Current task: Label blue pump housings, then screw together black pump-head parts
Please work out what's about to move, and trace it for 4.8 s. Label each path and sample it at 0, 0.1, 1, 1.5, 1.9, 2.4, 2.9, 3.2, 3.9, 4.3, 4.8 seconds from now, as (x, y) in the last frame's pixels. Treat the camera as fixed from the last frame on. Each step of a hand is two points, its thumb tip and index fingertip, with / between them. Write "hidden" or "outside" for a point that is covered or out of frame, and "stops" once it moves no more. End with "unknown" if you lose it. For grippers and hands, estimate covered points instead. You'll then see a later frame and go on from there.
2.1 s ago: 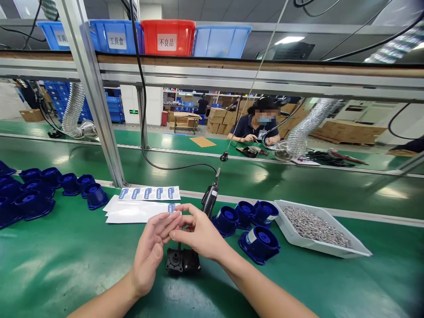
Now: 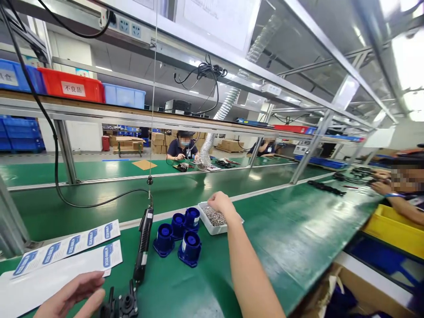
black pump-head part: (110, 307) (110, 307) (110, 307) (110, 307) (110, 307) (110, 307) (110, 307) (110, 307) (103, 317) stops
small bunch of silver screws: hidden (192, 201) (96, 269) (98, 270) (100, 272) (98, 293) (99, 299) (100, 302) hidden hidden hidden
right hand: (204, 201)/(207, 201) (187, 204)/(187, 205) (101, 270)/(84, 281) (102, 269)/(86, 282) (112, 272)/(100, 268) (113, 294)/(98, 278) (109, 303)/(104, 291) (110, 303)/(105, 292) (116, 295)/(113, 284) outside/(106, 307) outside/(108, 283)

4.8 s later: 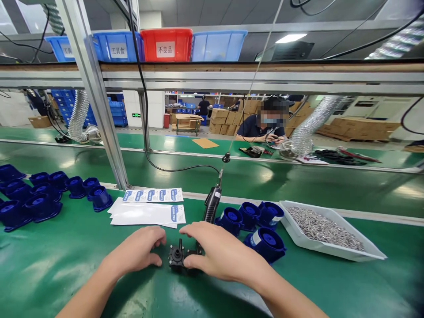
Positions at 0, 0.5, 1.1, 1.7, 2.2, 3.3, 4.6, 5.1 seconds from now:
black electric screwdriver: (212, 205) (212, 205) (212, 205) (212, 205) (212, 205) (213, 218) (253, 202) (244, 202)
black pump-head part: (176, 258) (176, 258) (176, 258) (176, 258) (176, 258) (164, 238) stops
black pump-head part: (192, 261) (192, 261) (192, 261) (192, 261) (192, 261) (192, 261) (206, 243) (205, 243)
left hand: (159, 264)/(163, 250) (164, 254)/(165, 258) (175, 227)/(173, 222) (167, 286)/(174, 259) (161, 257)/(166, 259) (187, 269)/(191, 236) (211, 248)/(208, 240) (212, 248)/(208, 239)
right hand: (186, 267)/(180, 236) (189, 261)/(183, 238) (175, 230)/(177, 236) (190, 265)/(189, 268) (188, 268)/(191, 269) (206, 188)/(209, 185) (263, 185)/(228, 180) (252, 185)/(223, 184)

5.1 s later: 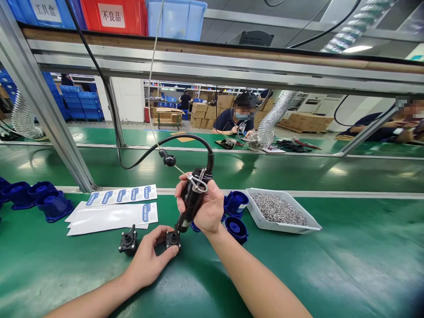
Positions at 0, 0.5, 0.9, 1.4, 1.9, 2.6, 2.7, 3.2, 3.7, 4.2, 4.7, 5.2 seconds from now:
black electric screwdriver: (192, 200) (187, 197) (186, 194) (188, 200) (191, 209) (172, 219) (171, 220) (168, 221) (173, 217) (194, 216) stops
black pump-head part: (172, 240) (173, 239) (173, 241) (173, 243) (173, 244) (167, 249) (167, 250) (164, 249) (165, 248) (172, 244) stops
left hand: (179, 245)/(177, 235) (179, 246)/(177, 236) (179, 247)/(177, 236) (180, 249)/(176, 239) (179, 251)/(177, 241) (179, 252)/(176, 244) (179, 252)/(176, 244) (179, 253)/(174, 245) (180, 252)/(175, 245) (179, 252)/(176, 242) stops
right hand: (209, 178)/(184, 179) (169, 189)/(176, 187) (167, 190)/(176, 188) (169, 193)/(180, 195) (170, 201)/(179, 200) (159, 212)/(167, 206) (157, 212)/(166, 210) (154, 216)/(165, 218) (155, 216)/(165, 214) (176, 208)/(186, 201) (169, 221)/(183, 218) (168, 220)/(181, 219)

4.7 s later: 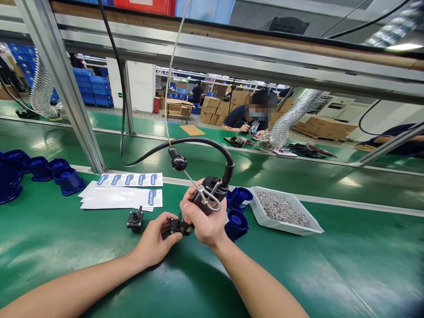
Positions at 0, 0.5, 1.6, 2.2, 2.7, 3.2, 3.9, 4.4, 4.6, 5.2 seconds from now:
black electric screwdriver: (205, 198) (203, 197) (183, 211) (193, 193) (196, 191) (186, 193) (187, 188) (236, 180) (241, 177) (245, 176)
black pump-head part: (177, 227) (177, 227) (169, 247) (177, 229) (178, 230) (176, 229) (176, 229) (175, 228) (172, 225) (183, 255)
left hand: (184, 233)/(180, 225) (184, 233)/(181, 224) (185, 257)/(167, 257) (182, 236)/(179, 219) (182, 236)/(181, 217) (186, 238)/(180, 223) (186, 239)/(181, 224) (183, 237)/(178, 214) (180, 230)/(174, 213) (182, 270)/(189, 246)
right hand: (180, 202)/(193, 201) (178, 201)/(191, 202) (180, 211)/(180, 198) (181, 183)/(187, 180) (179, 183)/(187, 179) (168, 184)/(177, 185) (167, 183)/(176, 184) (224, 163)/(233, 164) (233, 161)/(242, 159) (233, 159)/(242, 160)

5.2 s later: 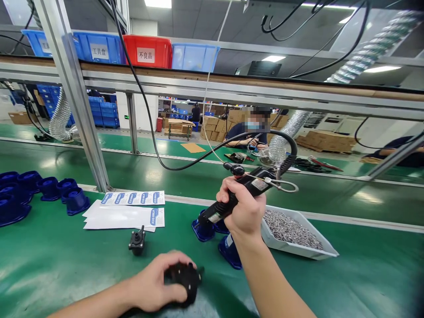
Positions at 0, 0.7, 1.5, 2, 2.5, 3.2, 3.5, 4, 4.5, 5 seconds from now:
black electric screwdriver: (238, 194) (235, 193) (199, 204) (192, 206) (191, 205) (190, 215) (185, 215) (180, 220) (180, 223) (187, 211)
black pump-head part: (137, 242) (140, 237) (172, 247) (173, 248) (172, 249) (169, 253) (168, 252) (167, 254) (166, 253) (174, 256)
black pump-head part: (185, 281) (183, 204) stops
left hand: (185, 299)/(192, 270) (137, 243)/(149, 212) (175, 255)/(175, 247) (175, 255)/(175, 247) (176, 256)/(175, 247) (179, 262)/(178, 243) (180, 260)/(178, 249) (183, 261)/(179, 248) (180, 261)/(177, 250) (182, 267)/(180, 255)
right hand: (226, 179)/(235, 180) (222, 179)/(230, 178) (183, 197)/(191, 194) (173, 201)/(183, 200) (173, 201)/(183, 204) (173, 207)/(180, 205) (166, 208)/(173, 209) (164, 215)/(173, 213) (160, 222)/(169, 220) (168, 204)/(176, 205)

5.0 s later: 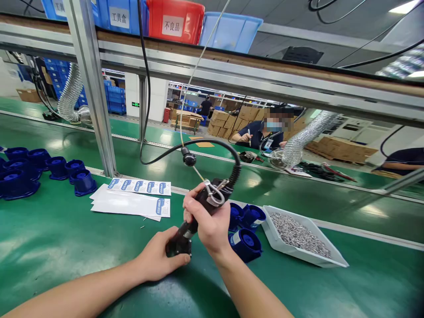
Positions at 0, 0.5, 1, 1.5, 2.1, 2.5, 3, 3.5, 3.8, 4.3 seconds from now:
black electric screwdriver: (204, 206) (206, 203) (199, 204) (200, 203) (214, 204) (210, 202) (201, 202) (203, 205) (204, 203) (218, 203)
black pump-head part: (180, 247) (180, 247) (179, 243) (179, 244) (173, 234) (173, 234) (172, 235) (171, 235) (171, 235) (173, 242)
left hand: (188, 258)/(186, 247) (189, 259)/(186, 247) (190, 261)/(189, 243) (191, 263)/(189, 243) (180, 245)/(179, 228) (180, 244)/(178, 230) (184, 244)/(179, 228) (183, 244)/(179, 230) (183, 245)/(177, 231) (182, 243)/(170, 234)
right hand: (185, 197)/(191, 198) (189, 194)/(197, 191) (179, 200)/(187, 201) (180, 200)/(188, 202) (194, 196)/(204, 193) (190, 196)/(199, 192) (181, 202)/(191, 204) (182, 203)/(192, 205) (182, 201)/(192, 204) (199, 192)/(206, 189)

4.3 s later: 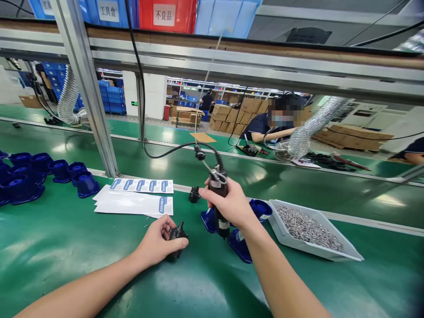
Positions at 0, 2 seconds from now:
black pump-head part: (176, 240) outside
left hand: (186, 241)/(174, 233) outside

